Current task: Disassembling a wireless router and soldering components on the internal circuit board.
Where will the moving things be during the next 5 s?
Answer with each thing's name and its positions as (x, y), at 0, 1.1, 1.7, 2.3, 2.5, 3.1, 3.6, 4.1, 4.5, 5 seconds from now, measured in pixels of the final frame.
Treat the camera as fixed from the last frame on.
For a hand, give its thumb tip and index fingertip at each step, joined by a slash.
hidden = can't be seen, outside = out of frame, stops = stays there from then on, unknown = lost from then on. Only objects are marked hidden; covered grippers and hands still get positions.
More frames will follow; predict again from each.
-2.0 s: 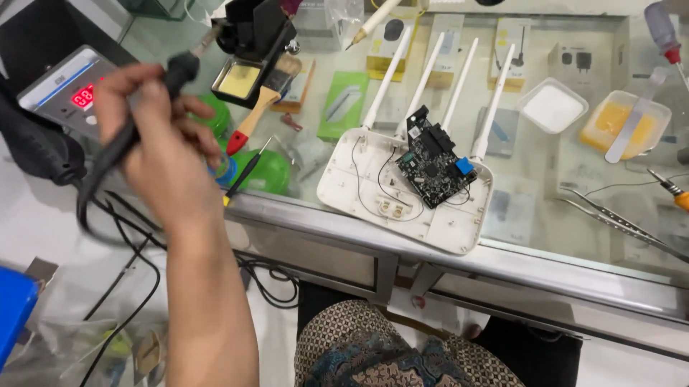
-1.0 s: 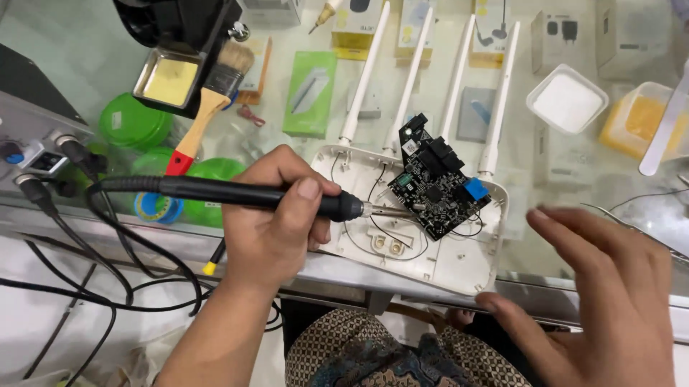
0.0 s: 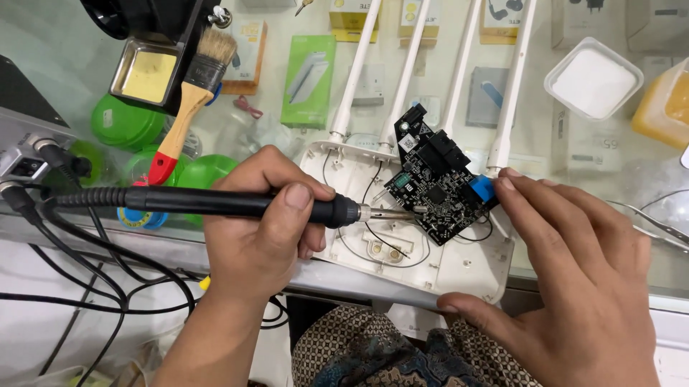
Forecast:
black soldering iron: (264, 205) (263, 207) (260, 207) (261, 207) (262, 206) (253, 206) (265, 271) (231, 222) (249, 43) (391, 107)
black router circuit board: (437, 181) (437, 181) (437, 181) (437, 181) (437, 181) (437, 181) (437, 181) (439, 182) (442, 206) (456, 221)
left hand: (305, 187)/(322, 199) (304, 187)/(321, 199) (302, 185)/(319, 197) (303, 186)/(320, 197) (303, 186)/(320, 198) (291, 185)/(312, 193) (298, 252)/(304, 231) (266, 222)/(254, 189) (336, 61)/(327, 90) (486, 172)/(467, 192)
right hand: (441, 304)/(501, 179) (443, 304)/(500, 181) (443, 304)/(502, 182) (443, 304)/(499, 181) (443, 303)/(501, 182) (445, 304)/(504, 181) (465, 284)/(506, 177) (471, 222)/(497, 178) (484, 208)/(494, 189) (485, 214)/(505, 191)

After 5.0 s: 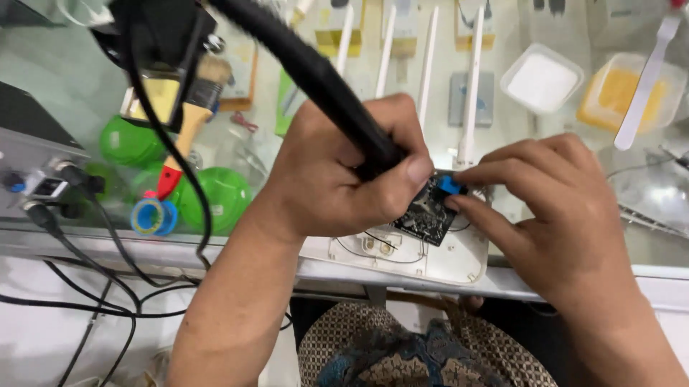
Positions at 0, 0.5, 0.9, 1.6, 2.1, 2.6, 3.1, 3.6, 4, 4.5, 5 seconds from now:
black soldering iron: (350, 116) (384, 122) (386, 105) (391, 104) (392, 107) (393, 108) (394, 109) stops
left hand: (425, 162)/(417, 180) (424, 127)/(406, 148) (425, 112)/(404, 141) (431, 120)/(409, 145) stops
right hand: (451, 201)/(466, 180) (458, 202)/(462, 172) (456, 209)/(461, 170) (457, 210)/(460, 173) (455, 211)/(459, 173) (455, 210)/(458, 173) (455, 210)/(457, 172) (456, 209)/(459, 172) (468, 196)/(458, 172) (510, 187)/(455, 190) (513, 181)/(456, 190)

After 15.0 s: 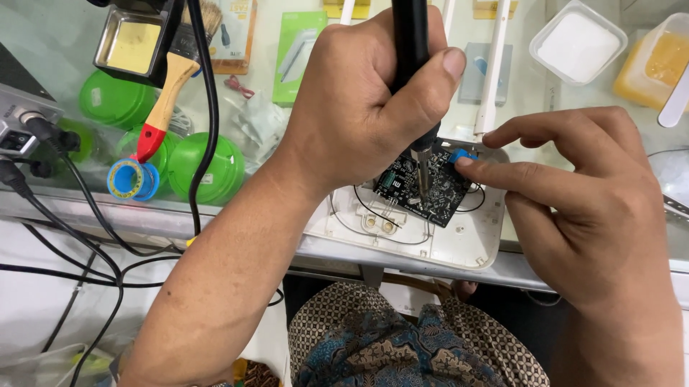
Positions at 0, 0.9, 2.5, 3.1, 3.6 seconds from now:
black soldering iron: (412, 56) (411, 54) (412, 29) (410, 47) (412, 50)
black router circuit board: (424, 182) (425, 181) (409, 188) (428, 188) (428, 183)
left hand: (458, 57)/(415, 91) (458, 55)/(416, 91) (435, 66)/(428, 94) (458, 67)/(434, 100) (460, 59)/(428, 92)
right hand: (531, 162)/(464, 167) (531, 162)/(464, 167) (534, 176)/(470, 164) (570, 161)/(534, 108) (543, 191)/(506, 105)

